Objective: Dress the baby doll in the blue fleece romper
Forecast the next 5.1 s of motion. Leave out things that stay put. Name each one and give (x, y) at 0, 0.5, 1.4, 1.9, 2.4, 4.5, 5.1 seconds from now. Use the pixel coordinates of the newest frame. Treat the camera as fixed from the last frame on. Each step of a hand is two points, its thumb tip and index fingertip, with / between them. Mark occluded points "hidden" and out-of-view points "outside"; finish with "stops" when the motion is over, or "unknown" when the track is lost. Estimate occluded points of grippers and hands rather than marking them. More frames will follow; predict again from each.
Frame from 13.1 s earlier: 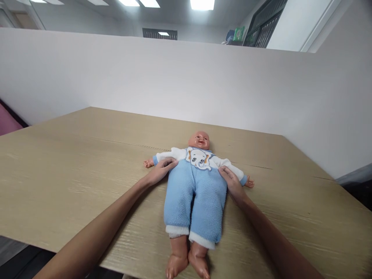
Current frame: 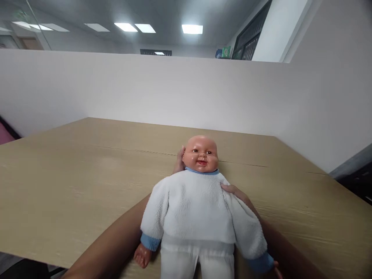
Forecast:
baby doll in white top: hidden (199, 207) (197, 177) (196, 179) (196, 175) (201, 196) (201, 196)
blue fleece romper: hidden hidden hidden hidden hidden outside (238, 244)

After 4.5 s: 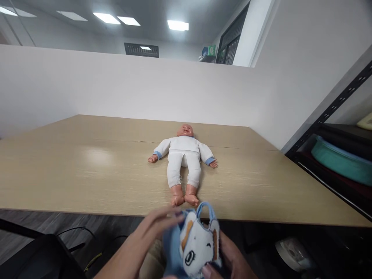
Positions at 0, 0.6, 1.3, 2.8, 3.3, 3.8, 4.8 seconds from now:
blue fleece romper: (193, 250) (195, 152) (186, 137) (188, 144) (192, 156) (187, 168) (185, 172)
left hand: (175, 268)/(179, 204) (185, 137)/(183, 129) (186, 114)/(185, 113) (178, 144)/(175, 147) (177, 154)/(181, 157) (177, 170)/(182, 169) (175, 167)/(176, 160)
right hand: (200, 264)/(196, 217) (217, 120)/(212, 127) (201, 132)/(204, 130) (201, 145)/(191, 142) (204, 158)/(188, 156) (187, 174)/(182, 164) (188, 168)/(185, 168)

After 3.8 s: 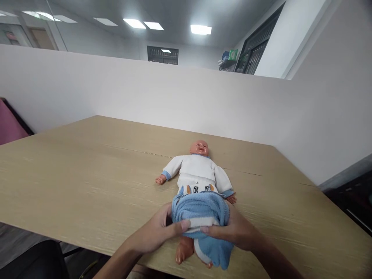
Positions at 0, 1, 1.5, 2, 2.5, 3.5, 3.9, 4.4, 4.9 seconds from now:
blue fleece romper: (202, 217) (197, 213) (190, 234) (191, 234) (191, 210) (204, 218) (206, 210) stops
left hand: (190, 222)/(195, 213) (186, 204)/(187, 191) (179, 237)/(181, 213) (178, 232)/(176, 209) (176, 202)/(177, 193) (199, 200)/(198, 196) (208, 190)/(210, 192) (206, 200)/(206, 199) (199, 211)/(207, 206)
right hand: (204, 233)/(195, 205) (201, 207)/(198, 205) (195, 227)/(188, 212) (196, 228)/(188, 208) (195, 213)/(192, 208) (212, 203)/(203, 191) (219, 189)/(211, 183) (220, 198)/(209, 192) (225, 197)/(215, 195)

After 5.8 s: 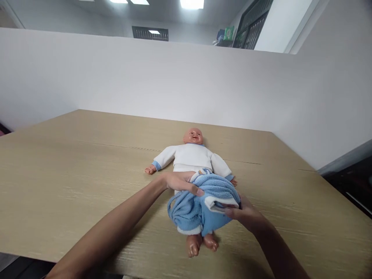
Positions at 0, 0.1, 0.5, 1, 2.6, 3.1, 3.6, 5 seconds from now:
blue fleece romper: (203, 203) (204, 203) (201, 229) (204, 235) (190, 200) (189, 189) (185, 195) (186, 188)
right hand: (224, 209)/(212, 194) (220, 200)/(213, 189) (207, 241)/(209, 229) (222, 243)/(229, 230) (210, 180)/(206, 178) (209, 168)/(208, 169) (209, 174)/(203, 170) (211, 171)/(206, 167)

